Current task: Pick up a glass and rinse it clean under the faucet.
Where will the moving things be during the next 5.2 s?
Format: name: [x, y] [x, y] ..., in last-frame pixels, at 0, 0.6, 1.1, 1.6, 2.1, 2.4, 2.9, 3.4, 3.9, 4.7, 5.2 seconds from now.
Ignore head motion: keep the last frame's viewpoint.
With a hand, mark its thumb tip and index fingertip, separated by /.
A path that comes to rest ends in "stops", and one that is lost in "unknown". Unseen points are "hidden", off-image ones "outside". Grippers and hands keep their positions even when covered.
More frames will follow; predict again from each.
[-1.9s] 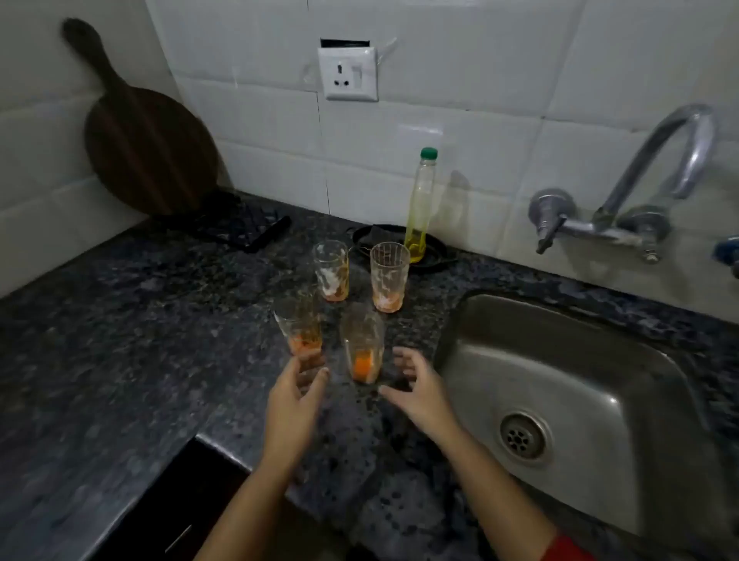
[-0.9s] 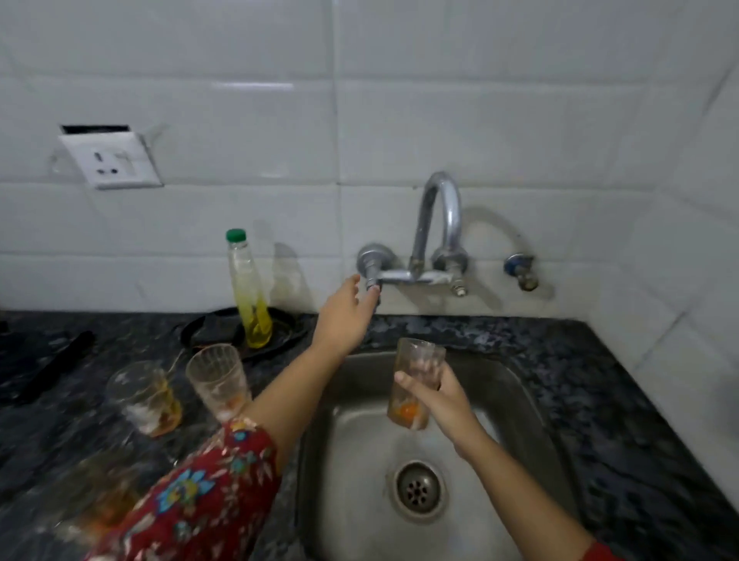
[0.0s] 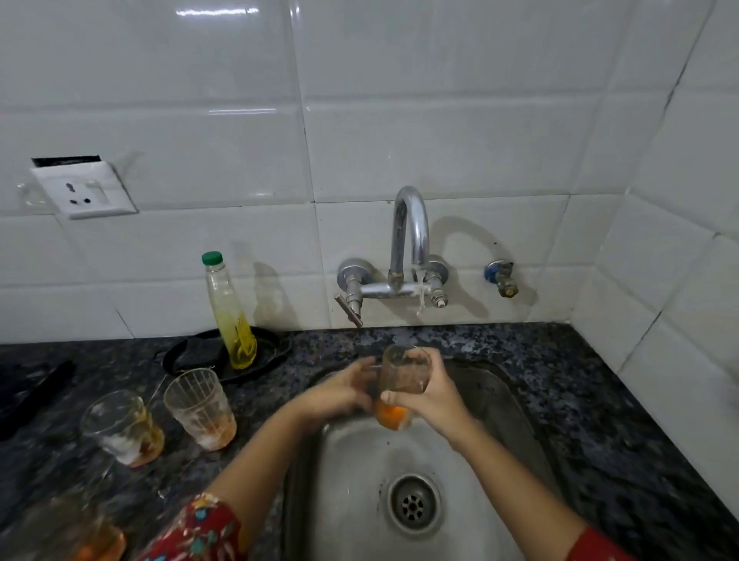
clear drinking glass: [402, 386] [401, 377] [408, 375] [409, 370] [409, 384] [387, 419] [403, 393] [411, 375] [403, 361] [389, 406] [408, 363]
left hand: [380, 406]/[381, 362] [405, 401]/[405, 372] [422, 404]/[418, 367] [420, 404]/[419, 367] [420, 405]/[415, 367] [358, 425]/[368, 382] [403, 428]/[415, 389] [427, 395]/[423, 365] [423, 398]/[417, 352] [370, 426]/[376, 385] [425, 381]/[411, 352]
right hand: [382, 397]/[405, 357] [422, 396]/[421, 399] [424, 398]/[425, 398] [434, 379]/[426, 384] [417, 405]/[410, 404] [404, 419]/[392, 418] [435, 407]/[420, 408] [431, 396]/[429, 403] [430, 378]/[422, 380] [412, 410]/[395, 415] [409, 335]/[411, 356]

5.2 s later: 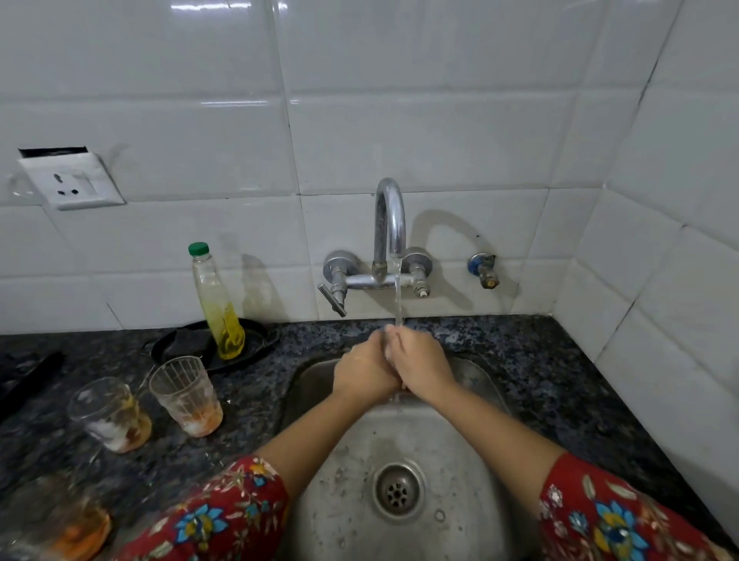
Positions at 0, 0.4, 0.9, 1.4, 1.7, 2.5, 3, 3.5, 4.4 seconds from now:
clear drinking glass: [388, 350] [387, 351] [384, 361] [395, 381] [385, 362] [392, 349] [401, 371] [399, 374] [400, 411]
left hand: [404, 368]/[392, 341] [407, 374]/[391, 336] [403, 370]/[408, 351] [390, 339]/[414, 348] [378, 337]/[410, 340] [405, 325]/[410, 333] [433, 355]/[417, 346] [346, 318]/[335, 311] [358, 356]/[349, 340]
right hand: [388, 323]/[392, 344] [382, 316]/[386, 344] [388, 309]/[389, 340] [386, 343]/[385, 324] [386, 362]/[381, 323] [390, 392]/[384, 385] [386, 392]/[384, 371] [378, 404]/[390, 362] [394, 432]/[408, 399]

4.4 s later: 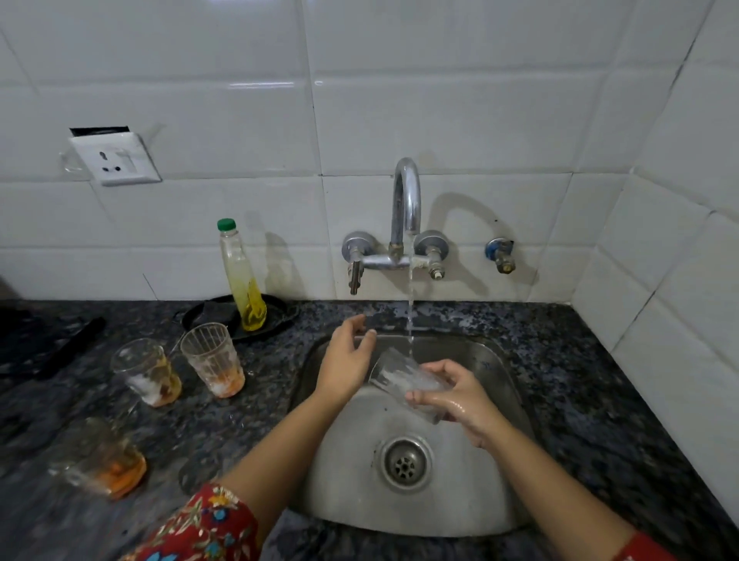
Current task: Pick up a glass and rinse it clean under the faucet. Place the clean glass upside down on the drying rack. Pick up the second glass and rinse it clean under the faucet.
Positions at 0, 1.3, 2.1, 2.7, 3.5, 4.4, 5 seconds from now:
clear drinking glass: [409, 383] [116, 275] [11, 308] [14, 308] [14, 308] [14, 308] hidden
clear drinking glass: [99, 458] [99, 458] [99, 458] [99, 458] [99, 458] [343, 398] [411, 365]
left hand: [372, 330]/[363, 315] outside outside outside [28, 428]/[44, 417] [294, 323]/[296, 311] [351, 260]/[348, 266]
right hand: [402, 400]/[417, 373] [106, 261]/[126, 263] outside/[2, 284] outside/[0, 280] [62, 499]/[92, 413] [319, 383]/[340, 372] [385, 365]/[410, 344]

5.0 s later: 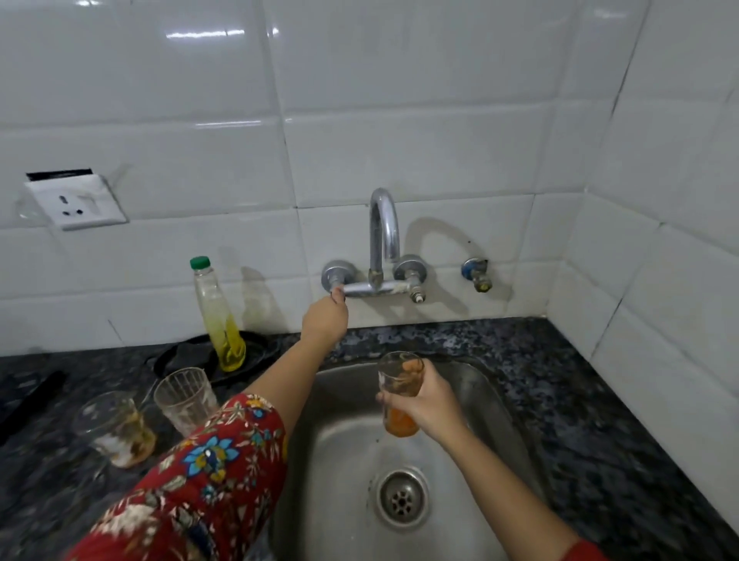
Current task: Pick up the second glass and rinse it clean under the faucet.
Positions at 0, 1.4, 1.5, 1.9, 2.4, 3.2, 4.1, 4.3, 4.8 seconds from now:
clear drinking glass: [401, 393] [383, 365] [383, 363] [386, 363] [390, 373] [361, 428] [387, 386] [383, 369] [386, 389]
metal faucet handle: [337, 291] [331, 308] stops
left hand: [332, 291]/[329, 297] [396, 392]/[391, 359] [402, 381]/[390, 354] [401, 382]/[397, 353] [409, 390]/[403, 365] [341, 416]/[354, 387] [400, 409]/[402, 379] [406, 382]/[393, 366] [382, 408]/[378, 365]
right hand: [375, 396]/[399, 371] [400, 382]/[402, 385] [398, 387]/[405, 390] [405, 374]/[406, 379] [410, 397]/[403, 404] [400, 427]/[384, 432] [392, 405]/[397, 402] [371, 364]/[384, 380] [383, 352]/[375, 380]

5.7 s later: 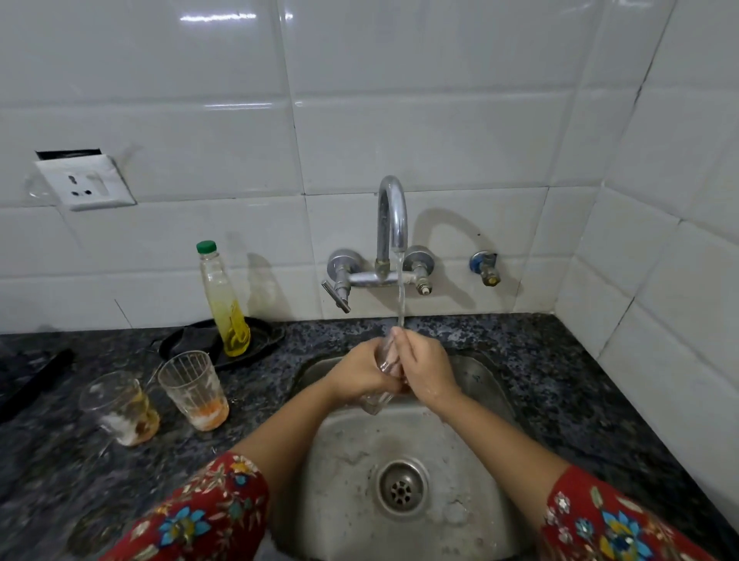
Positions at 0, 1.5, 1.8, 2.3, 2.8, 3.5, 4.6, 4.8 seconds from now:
clear drinking glass: [382, 376] [376, 376] [379, 357] [386, 346] [405, 377] [398, 381] [409, 392] [407, 382]
left hand: [404, 386]/[403, 366] [371, 347]/[401, 359] [361, 337]/[399, 350] [406, 335]/[405, 344] [421, 349]/[416, 348] [388, 338]/[392, 355] [429, 350]/[417, 349] [360, 318]/[355, 318]
right hand: [395, 327]/[391, 355] [377, 377]/[369, 349] [418, 385]/[390, 343] [382, 389]/[378, 376] [384, 396]/[383, 382] [384, 388]/[395, 377] [386, 403]/[397, 384] [381, 402]/[399, 379]

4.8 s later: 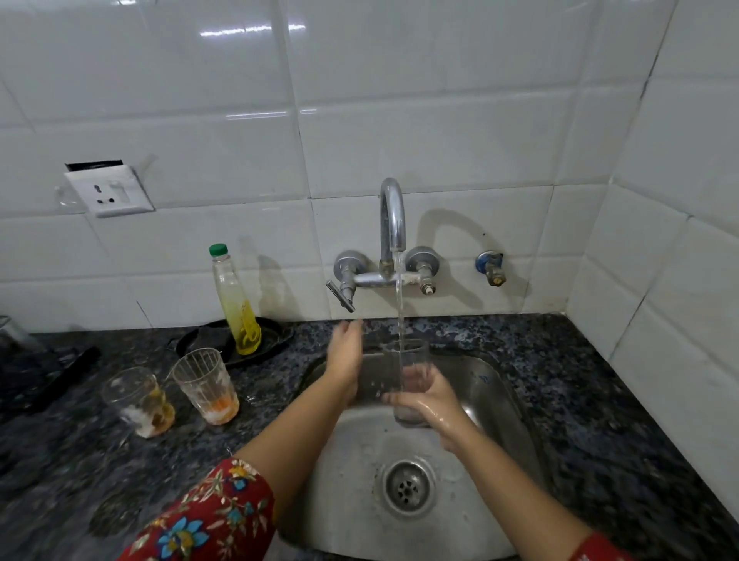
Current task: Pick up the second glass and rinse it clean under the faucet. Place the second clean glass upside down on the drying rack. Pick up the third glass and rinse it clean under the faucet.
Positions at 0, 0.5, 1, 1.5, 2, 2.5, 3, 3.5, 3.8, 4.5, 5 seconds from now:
clear drinking glass: [408, 381] [399, 388] [410, 410] [407, 400] [303, 342] [33, 329] outside outside outside stops
left hand: [362, 317]/[359, 318] [352, 289]/[336, 273] [374, 396]/[380, 394] [393, 430]/[395, 449] [220, 340]/[230, 334] outside outside outside outside [103, 406]/[120, 398] [118, 419]/[135, 409]
right hand: [381, 400]/[400, 378] [379, 408]/[411, 378] [403, 422]/[431, 394] [384, 416]/[410, 365] [321, 328]/[312, 341] [42, 311]/[47, 323] outside outside outside [174, 383]/[184, 367] [182, 410]/[214, 374]

